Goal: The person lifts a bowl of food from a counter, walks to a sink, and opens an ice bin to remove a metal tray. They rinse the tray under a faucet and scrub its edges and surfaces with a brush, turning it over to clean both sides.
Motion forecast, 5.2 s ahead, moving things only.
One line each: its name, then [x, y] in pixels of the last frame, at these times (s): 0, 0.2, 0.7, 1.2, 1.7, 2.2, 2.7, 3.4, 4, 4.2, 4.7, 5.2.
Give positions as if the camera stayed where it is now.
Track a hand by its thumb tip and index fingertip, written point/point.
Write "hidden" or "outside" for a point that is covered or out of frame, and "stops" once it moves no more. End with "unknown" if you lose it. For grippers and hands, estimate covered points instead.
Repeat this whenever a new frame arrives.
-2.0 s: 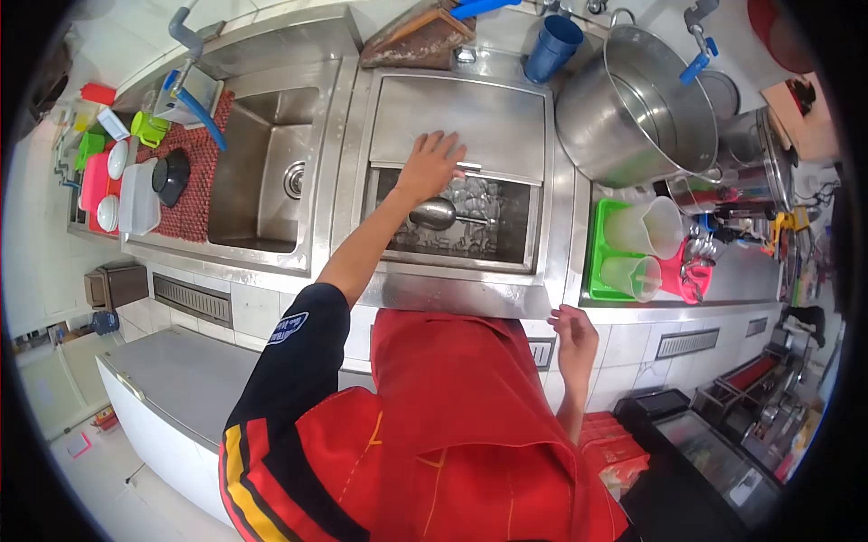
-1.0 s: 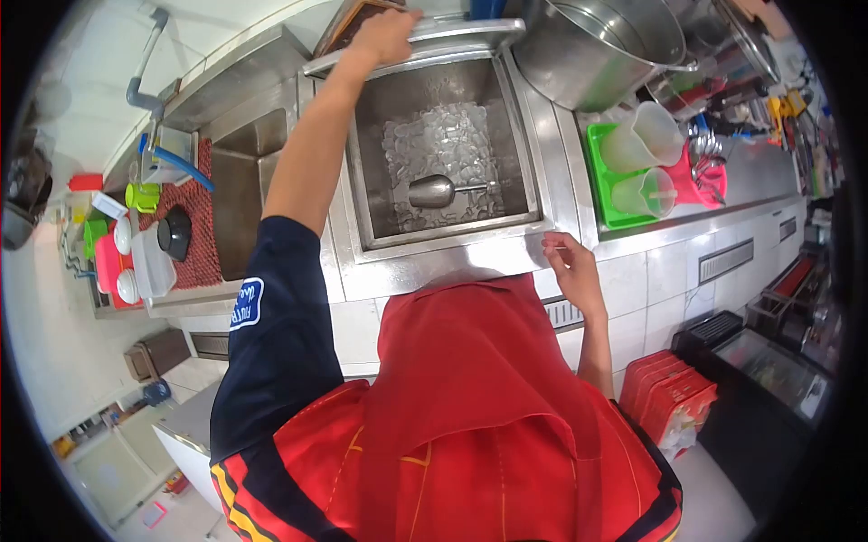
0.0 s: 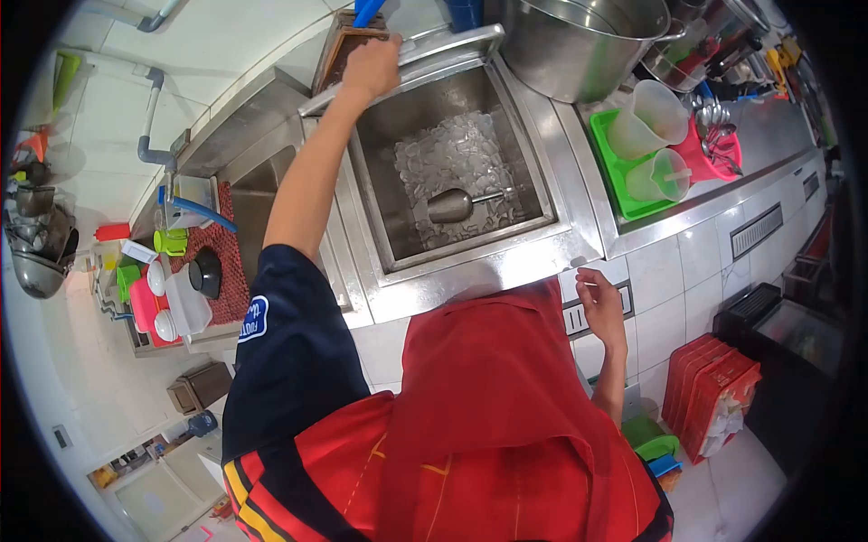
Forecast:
steel tray-like lid with handle: [410, 62] [416, 78] [400, 91] [266, 161] [248, 253] [248, 252] [267, 236] [297, 241] [303, 242] [301, 239] [298, 234] [262, 237]
left hand: [388, 69]/[393, 47] [398, 86]/[401, 66] [385, 94]/[385, 71] [249, 182]/[232, 162] [235, 277]/[219, 267] [237, 272]/[228, 262] [260, 252]/[253, 243] [302, 246]/[287, 239] [285, 259]/[293, 247] [291, 262]/[300, 254] [293, 258]/[302, 250] [286, 259]/[291, 250]
right hand: [581, 284]/[581, 273] [579, 281]/[579, 269] [584, 282]/[582, 266] [558, 261]/[554, 246] [538, 247]/[532, 232] [383, 280]/[386, 263] [300, 288]/[304, 273] [294, 265]/[298, 255] [297, 239]/[314, 233] [291, 229]/[302, 230] [280, 221]/[295, 223] [251, 225]/[265, 226]

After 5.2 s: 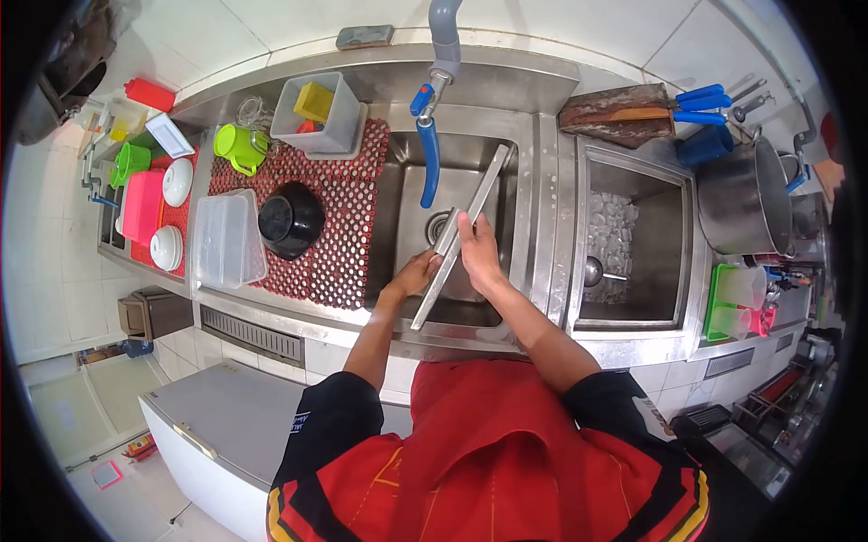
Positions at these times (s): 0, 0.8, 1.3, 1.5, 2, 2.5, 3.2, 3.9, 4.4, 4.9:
steel tray-like lid with handle: [461, 233] [539, 252] [604, 279] [591, 283] [452, 321] [420, 340] [480, 267] [480, 217] hidden hidden
left hand: [440, 261]/[441, 251] [448, 297]/[452, 256] [493, 296]/[482, 251] [494, 294]/[484, 252] [407, 387]/[407, 365] [357, 428]/[358, 437] [361, 343]/[383, 330] [254, 381]/[262, 376] [218, 380]/[225, 378] [183, 337]/[187, 337]
right hand: [462, 214]/[461, 220] [577, 215]/[564, 212] [634, 273]/[621, 264] [605, 292]/[596, 282] [454, 421]/[460, 410] [522, 476]/[550, 422] [510, 335]/[517, 307] [502, 248]/[509, 244] [413, 240]/[430, 232] [99, 240]/[96, 238]

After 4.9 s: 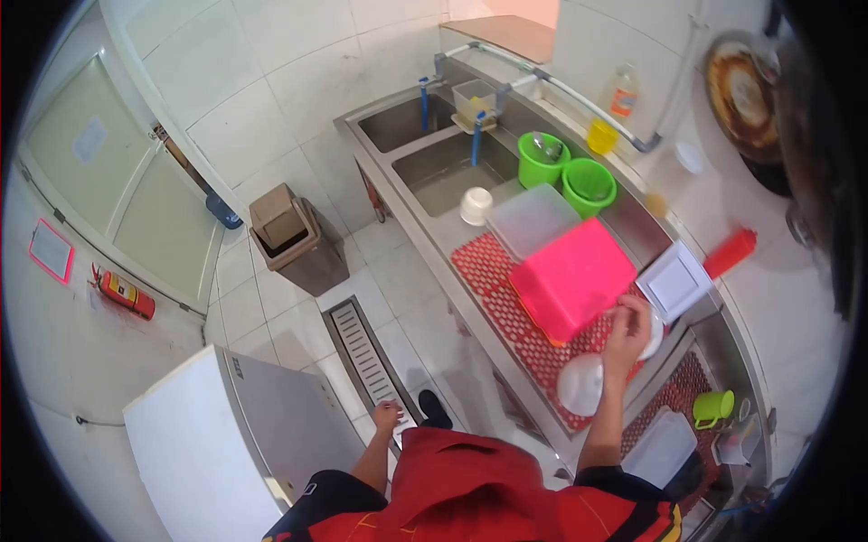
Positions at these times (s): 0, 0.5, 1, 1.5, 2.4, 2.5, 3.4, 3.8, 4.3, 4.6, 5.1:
steel tray-like lid with handle: hidden hidden [694, 521] [694, 521] [694, 521] [694, 521] [694, 521] [694, 521] [659, 512] [680, 523] [673, 529]
toothbrush: [749, 469] [749, 469] [749, 469] [749, 469] [749, 469] [749, 469] [749, 460] [753, 468] [759, 480] [711, 537] [668, 515]
left hand: [395, 402]/[396, 403] [351, 347]/[351, 351] [358, 312]/[359, 312] [401, 340]/[395, 344] [695, 511]/[691, 512] [734, 478]/[733, 476] [757, 456]/[758, 452] [674, 525]/[671, 523] [662, 531]/[652, 530] [661, 535]/[654, 532] [656, 523]/[655, 513]
right hand: [623, 309]/[623, 300] [429, 258]/[426, 253] [317, 212]/[321, 209] [455, 409]/[469, 401] outside outside [759, 455]/[760, 452] [747, 442]/[743, 439] unknown

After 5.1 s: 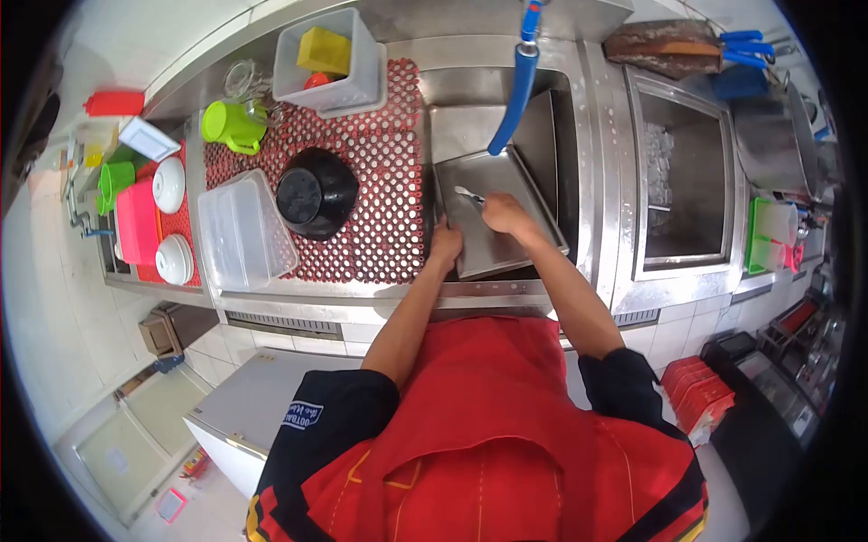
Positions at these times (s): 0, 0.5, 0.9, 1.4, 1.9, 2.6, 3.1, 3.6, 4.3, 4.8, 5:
steel tray-like lid with handle: [496, 214] [505, 211] [506, 210] [502, 209] [483, 233] [474, 183] [480, 169] [493, 178] [480, 215] [476, 224] [480, 228]
flat steel tray-like lid: [538, 146] [538, 146] [538, 146] [538, 146] [538, 146] [538, 146] [538, 146] [538, 146] [530, 143] [502, 147] [489, 144]
toothbrush: [476, 198] [451, 187] [452, 202] [469, 253] [355, 61] [482, 143] [530, 182] [525, 159] [528, 146] [521, 143] [519, 155]
left hand: [455, 227]/[446, 214] [450, 220]/[440, 209] [447, 220]/[442, 211] [445, 219]/[444, 212] [456, 253]/[433, 230] [449, 213]/[442, 214] [467, 201]/[439, 199] [486, 202]/[443, 195] [463, 246]/[434, 231] [449, 280]/[414, 253] [434, 277]/[407, 248]
right hand: [486, 205]/[489, 208] [454, 195]/[455, 190] [461, 214]/[456, 210] [492, 267]/[484, 264] [424, 102]/[393, 67] [317, 62]/[314, 56] [568, 206]/[549, 182] [557, 178]/[539, 155] [534, 160]/[542, 160] [520, 158]/[529, 161] [513, 171]/[519, 181]

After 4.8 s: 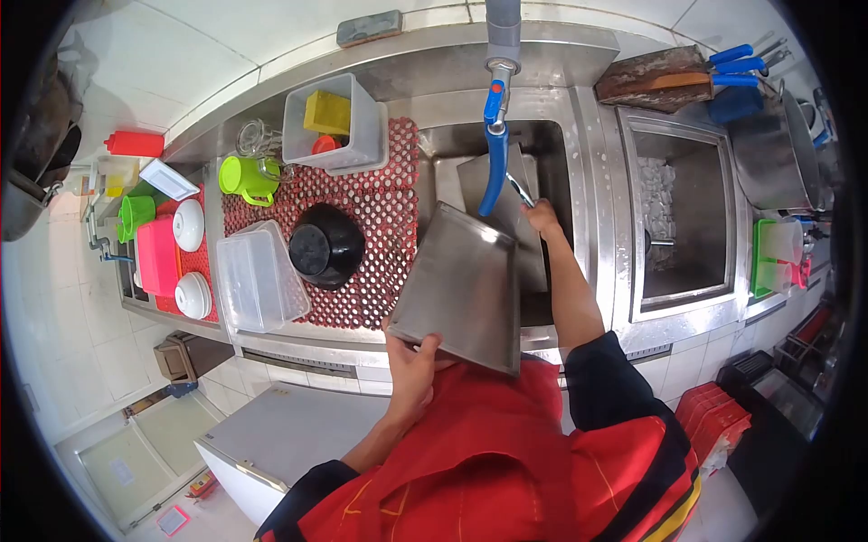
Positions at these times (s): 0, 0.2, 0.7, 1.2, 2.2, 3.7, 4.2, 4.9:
steel tray-like lid with handle: [458, 287] [463, 290] [463, 275] [458, 280] [461, 266] [452, 262] [453, 257] [435, 233]
flat steel tray-like lid: [502, 196] [490, 193] [466, 196] stops
toothbrush: [521, 191] [520, 202] [519, 239] [511, 222] [498, 198] [501, 226] [508, 230] [490, 217]
left hand: [440, 333]/[409, 308] [428, 330]/[404, 303] [423, 275]/[407, 265] [430, 274]/[394, 260] [432, 272]/[411, 267] [437, 250]/[408, 251] [440, 236]/[406, 226] [465, 245]/[399, 215]
right hand: [519, 207]/[528, 208] [514, 218]/[520, 227] [518, 251]/[530, 254] [324, 138]/[327, 132] [514, 204]/[510, 199] [507, 231]/[510, 228] [522, 236]/[525, 232] [490, 226]/[493, 217]

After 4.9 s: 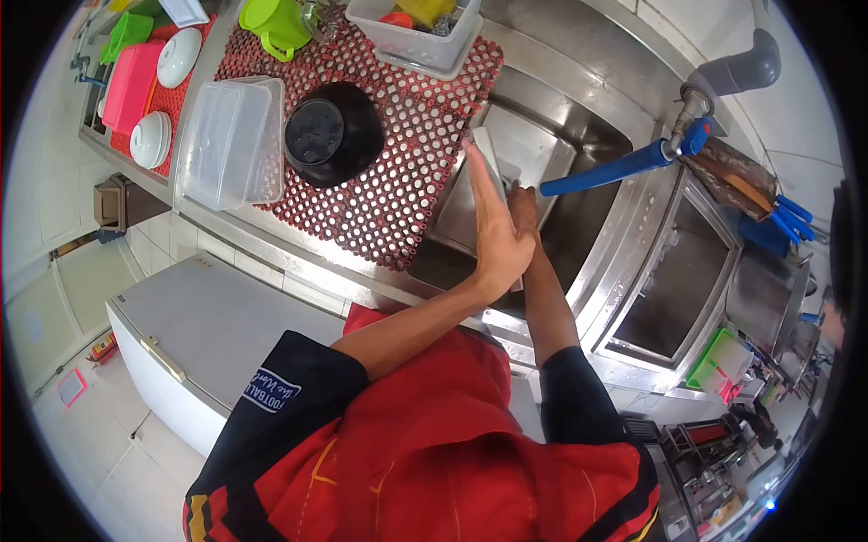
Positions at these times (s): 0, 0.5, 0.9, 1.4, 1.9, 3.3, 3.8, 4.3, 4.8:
steel tray-like lid with handle: [494, 190] [500, 192] [506, 186] [506, 186] [355, 288] [297, 307] [326, 323] [314, 315] [316, 310]
toothbrush: [510, 184] [496, 174] [501, 170] [506, 168] [564, 288] hidden hidden hidden hidden
left hand: [515, 217]/[467, 149] [509, 215]/[476, 142] [511, 211]/[479, 136] [510, 216]/[482, 139] [312, 321]/[242, 144] [297, 190]/[299, 67] [337, 162]/[330, 64] [335, 192]/[350, 72] [340, 171]/[353, 55]
right hand: [506, 193]/[512, 185] [501, 185]/[499, 196] [500, 184]/[503, 190] [506, 183]/[508, 187] [580, 344]/[582, 317] [409, 215]/[416, 193] [403, 209]/[416, 205] [406, 218]/[414, 205] [410, 207]/[408, 204]

